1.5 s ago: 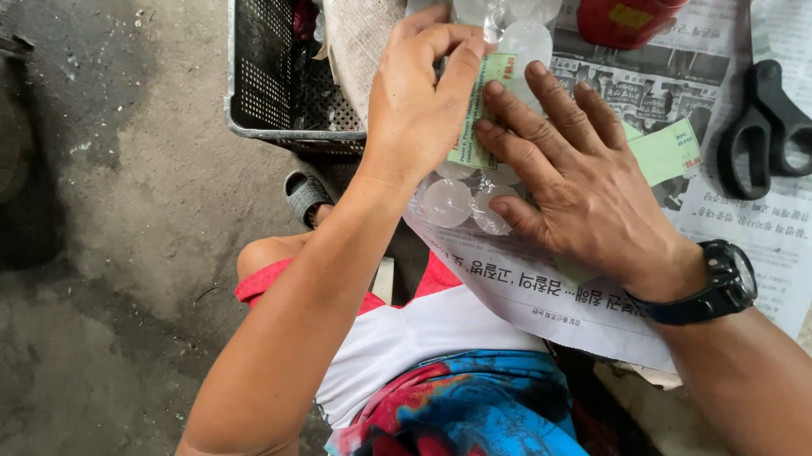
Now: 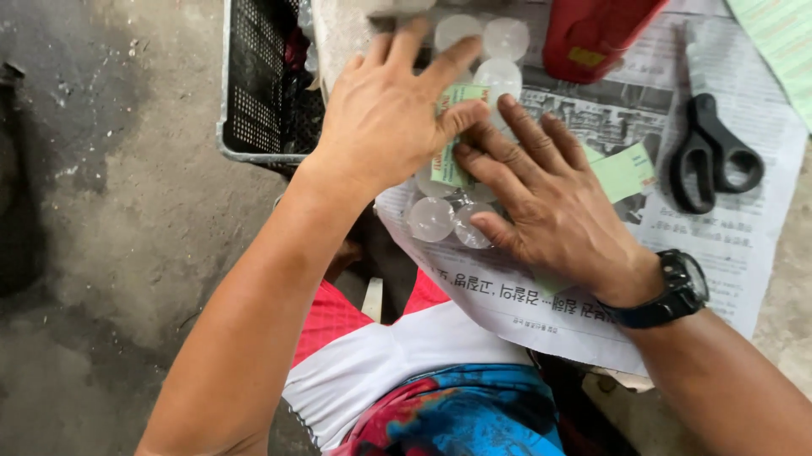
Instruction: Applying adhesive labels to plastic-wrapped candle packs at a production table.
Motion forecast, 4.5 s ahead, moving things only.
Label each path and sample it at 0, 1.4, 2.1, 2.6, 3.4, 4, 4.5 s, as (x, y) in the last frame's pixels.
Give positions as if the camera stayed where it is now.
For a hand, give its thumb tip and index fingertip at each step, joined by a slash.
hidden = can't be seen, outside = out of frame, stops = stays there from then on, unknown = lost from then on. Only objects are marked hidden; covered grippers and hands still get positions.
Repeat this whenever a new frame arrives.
strip of clear tape: hidden (595, 14) (428, 182) (445, 213) (443, 208) (440, 189) hidden
left hand: (484, 104)/(470, 40) (595, 17)/(567, 50) (428, 195)/(413, 167) (431, 216)/(431, 202) (436, 217)/(432, 207) (459, 259)/(448, 190) (430, 265)/(425, 219)
right hand: (469, 221)/(460, 150) (474, 216)/(472, 160) (471, 220)/(458, 159) (477, 222)/(463, 168) (471, 228)/(451, 174) (471, 230)/(450, 175) (465, 256)/(441, 214)

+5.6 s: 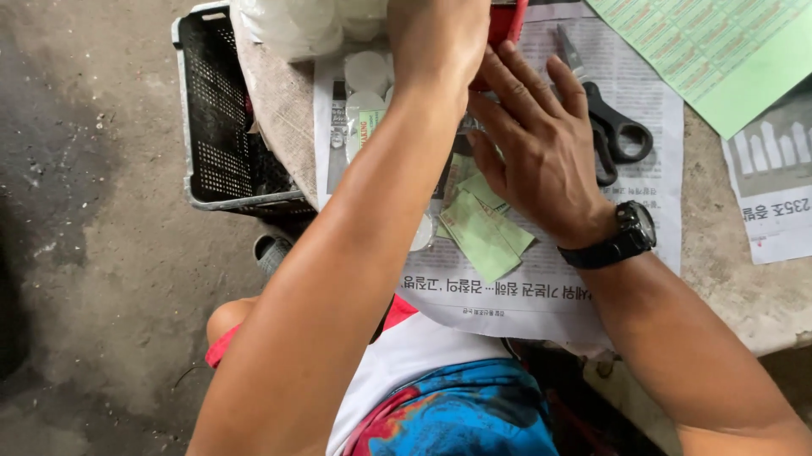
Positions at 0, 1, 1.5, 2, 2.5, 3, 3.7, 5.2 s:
strip of clear tape: hidden (497, 33) (458, 44) (432, 160) (405, 169) (386, 139) (391, 149) hidden
left hand: outside/(497, 45) (493, 35)/(492, 56) (460, 49)/(448, 82) (427, 167)/(414, 170) (386, 174)/(373, 182) (365, 135)/(341, 162) (371, 148)/(343, 158) (429, 255)/(365, 164)
right hand: (470, 119)/(469, 103) (466, 123)/(460, 93) (464, 122)/(458, 102) (443, 171)/(455, 159) (427, 152)/(441, 160) (409, 139)/(432, 147) (415, 145)/(437, 148) (410, 203)/(399, 159)

